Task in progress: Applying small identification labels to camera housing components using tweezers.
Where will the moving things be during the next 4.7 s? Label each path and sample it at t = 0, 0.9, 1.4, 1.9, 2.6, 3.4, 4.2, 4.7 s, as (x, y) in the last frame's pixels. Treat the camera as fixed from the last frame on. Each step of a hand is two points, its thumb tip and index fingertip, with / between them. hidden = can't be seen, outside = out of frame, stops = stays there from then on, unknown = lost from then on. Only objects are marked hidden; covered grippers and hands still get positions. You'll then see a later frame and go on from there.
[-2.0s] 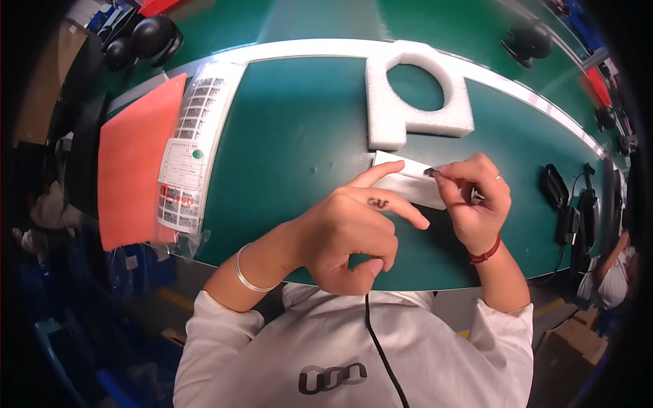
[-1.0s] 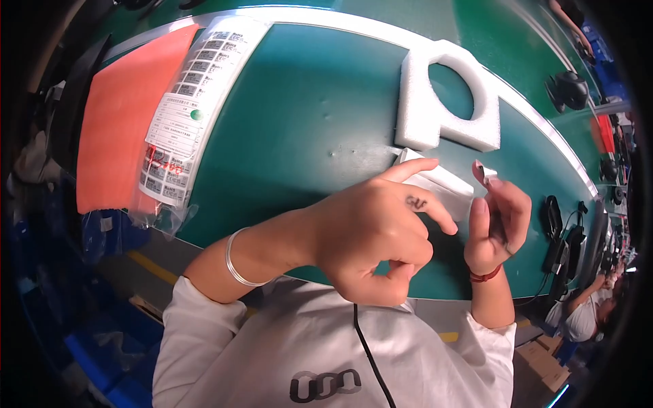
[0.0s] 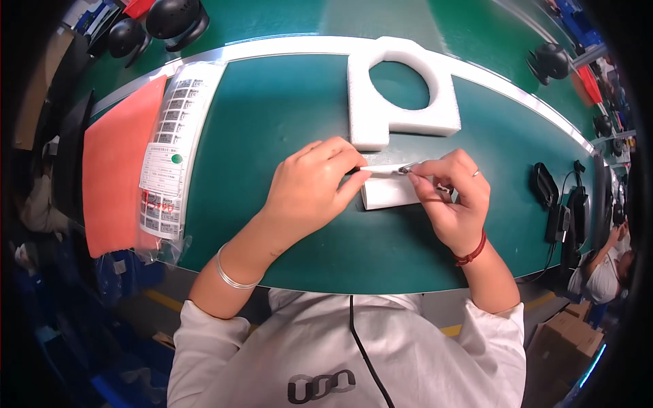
white label backing sheet: (390, 187) (399, 196) (400, 194) (396, 190) (409, 176) (403, 196) (388, 183) (352, 133)
black tweezers: (439, 186) (445, 206) (443, 184) (451, 188) (467, 169) (453, 202) hidden hidden
black camera housing: (175, 20) (175, 20) (175, 20) (175, 20) (175, 20) (175, 20) (175, 20) outside
small printed label: hidden (411, 172) (404, 172) (404, 169) (427, 145) (408, 168) (397, 166) hidden
left hand: (363, 175)/(359, 163) (377, 179)/(374, 169) (376, 190)/(386, 160) (368, 175)/(381, 155) (383, 193)/(373, 131) (368, 174)/(366, 149) (374, 180)/(376, 123) (324, 131)/(340, 106)
right hand: (421, 181)/(420, 174) (418, 182)/(424, 160) (423, 183)/(424, 169) (428, 183)/(427, 172) (440, 156)/(444, 153) (426, 176)/(433, 172) (419, 151)/(416, 143) (362, 34)/(355, 22)

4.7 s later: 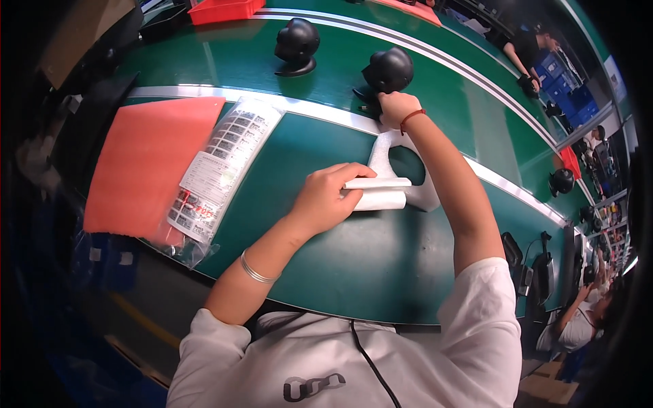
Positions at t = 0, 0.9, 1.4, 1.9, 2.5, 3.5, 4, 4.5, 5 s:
white label backing sheet: (377, 194) (393, 227) (391, 250) (384, 261) (387, 252) (383, 252) (383, 247) (376, 239) (377, 233)
black tweezers: hidden (442, 245) (433, 233) (412, 257) (478, 249) (427, 246) (478, 243) (442, 249) (445, 246)
black camera housing: (386, 76) (427, 156) stops
small printed label: hidden hidden (397, 229) hidden hidden hidden (407, 233) (400, 221) (401, 216)
left hand: (355, 189)/(370, 173) (370, 221)/(395, 211) (388, 237)/(392, 220) (383, 240)/(383, 235) (386, 227)/(386, 225) (388, 238)/(392, 232) (387, 228)/(386, 223) (381, 219)/(378, 213) (375, 223)/(382, 191)
right hand: (386, 117)/(382, 106) (414, 242)/(427, 214) (407, 239)/(402, 235) (409, 242)/(409, 236) (462, 220)/(452, 223) (401, 245)/(403, 236) (509, 228)/(472, 225) (421, 247)/(426, 224) (429, 241)/(431, 229)

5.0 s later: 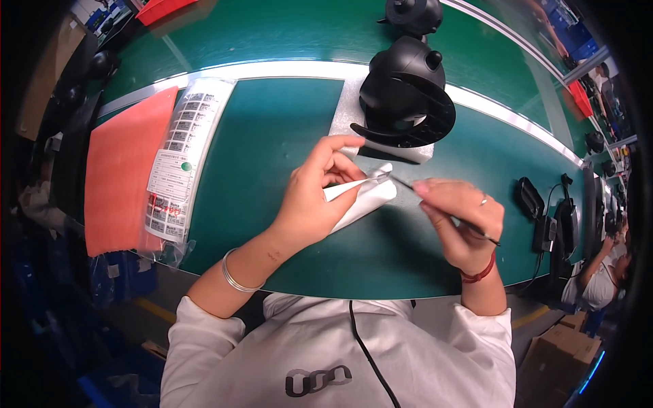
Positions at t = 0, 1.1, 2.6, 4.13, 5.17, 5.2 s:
white label backing sheet: (359, 199) (359, 195) (359, 203) (369, 201) (370, 228) (371, 228)
black tweezers: (445, 211) (421, 200) hidden hidden (415, 210) (417, 213)
black camera housing: (406, 92) (408, 95) (402, 94) (467, 79) (471, 38) (471, 38)
left hand: (355, 186)/(357, 147) (348, 188)/(359, 135) (353, 193)/(357, 142) (367, 188)/(379, 168) (378, 209)/(373, 200) (377, 207)/(372, 200)
right hand: (423, 205)/(422, 191) (415, 199)/(407, 175) (422, 122)/(431, 102) (493, 104)/(496, 89) (400, 212)/(392, 203) (399, 212)/(391, 203)

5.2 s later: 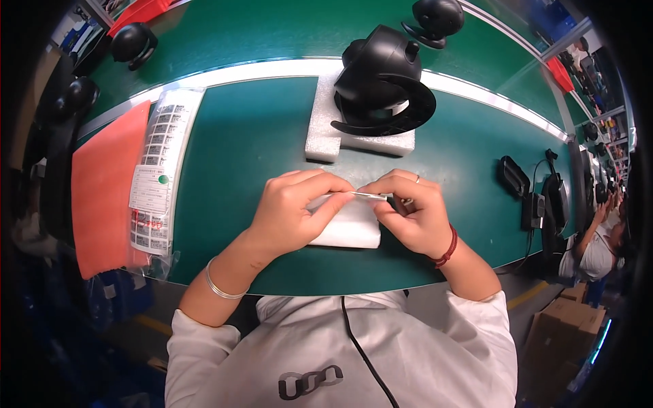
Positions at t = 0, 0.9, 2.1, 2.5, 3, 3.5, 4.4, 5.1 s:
white label backing sheet: (349, 222) (344, 228) (344, 200) (346, 204) (337, 194) (333, 191) (343, 193) (345, 194)
black tweezers: (395, 203) (384, 193) (424, 217) (417, 220) (425, 190) (409, 190) (424, 167) (433, 163)
black camera housing: (383, 82) (383, 82) (383, 82) (383, 82) (384, 82) (357, 75) (366, 74) (371, 75)
small printed label: hidden hidden (357, 188) (352, 191) (374, 141) (358, 137) (368, 129) hidden
left hand: (353, 200)/(347, 194) (350, 199)/(347, 196) (337, 187)/(338, 186) (336, 192)/(334, 188) (329, 177)/(342, 121) (325, 174)/(329, 118) (334, 176)/(346, 123) (337, 176)/(349, 122)
right hand: (377, 203)/(367, 195) (377, 202)/(376, 195) (387, 210)/(392, 203) (384, 214)/(389, 207) (402, 171)/(405, 168) (395, 178)/(389, 166) (410, 155)/(399, 143) (413, 151)/(404, 145)

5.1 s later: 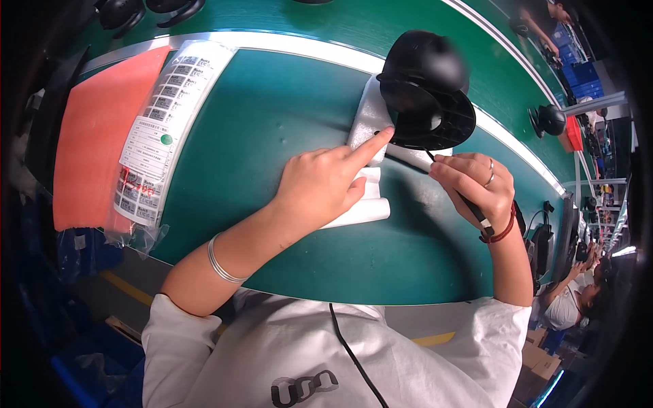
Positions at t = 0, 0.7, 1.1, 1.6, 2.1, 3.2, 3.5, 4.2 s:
white label backing sheet: (364, 201) (363, 203) (367, 205) (364, 205) (369, 209) (371, 249) (358, 247) (374, 265)
black tweezers: (460, 194) (454, 203) (421, 200) (455, 195) (460, 176) (450, 219) (433, 252) (446, 254)
black camera housing: (425, 90) (438, 99) (438, 102) (432, 100) (435, 103) (444, 110) stops
small printed label: hidden hidden hidden hidden (415, 155) (402, 200) (395, 206) hidden
left hand: (357, 179)/(389, 129) (361, 182)/(395, 134) (365, 185)/(398, 135) (365, 185)/(398, 138) (368, 189)/(404, 145) (394, 208)/(395, 204) (386, 206)/(383, 211) (390, 224)/(388, 224)
right hand: (443, 177)/(440, 169) (431, 183)/(442, 178) (414, 166)/(421, 170) (435, 168)/(441, 166) (446, 160)/(442, 161) (430, 216)/(438, 213) (421, 234)/(425, 234) (425, 257)/(440, 259)

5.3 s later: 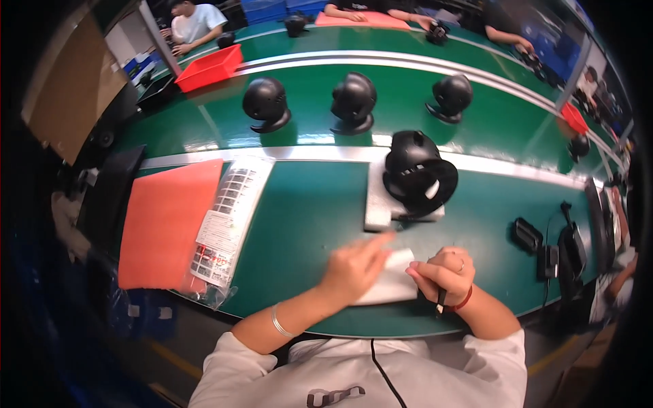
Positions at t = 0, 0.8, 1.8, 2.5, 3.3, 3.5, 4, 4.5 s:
white label backing sheet: (390, 279) (390, 272) (539, 357) hidden hidden hidden hidden hidden
black tweezers: (441, 296) (417, 262) hidden hidden (494, 130) (498, 133) (472, 202) (537, 272)
black camera housing: (451, 97) (451, 97) (451, 97) (451, 97) (511, 117) (517, 120) (498, 174) (465, 234)
black camera housing: (265, 103) (265, 103) (265, 103) (265, 103) (265, 103) (366, 104) (321, 147) (306, 182)
left hand: (387, 250)/(390, 237) (384, 254)/(389, 240) (374, 287)/(379, 286) (354, 288)/(356, 289) (362, 142)/(351, 130) (366, 138)/(357, 132) (326, 188)/(318, 176) (302, 228)/(296, 216)
right hand: (409, 269)/(415, 268) (401, 261)/(409, 255) (550, 355)/(550, 353) (498, 315)/(498, 312) (499, 134)/(497, 127) (500, 136)/(505, 138) (479, 209)/(481, 202) (522, 235)/(521, 235)

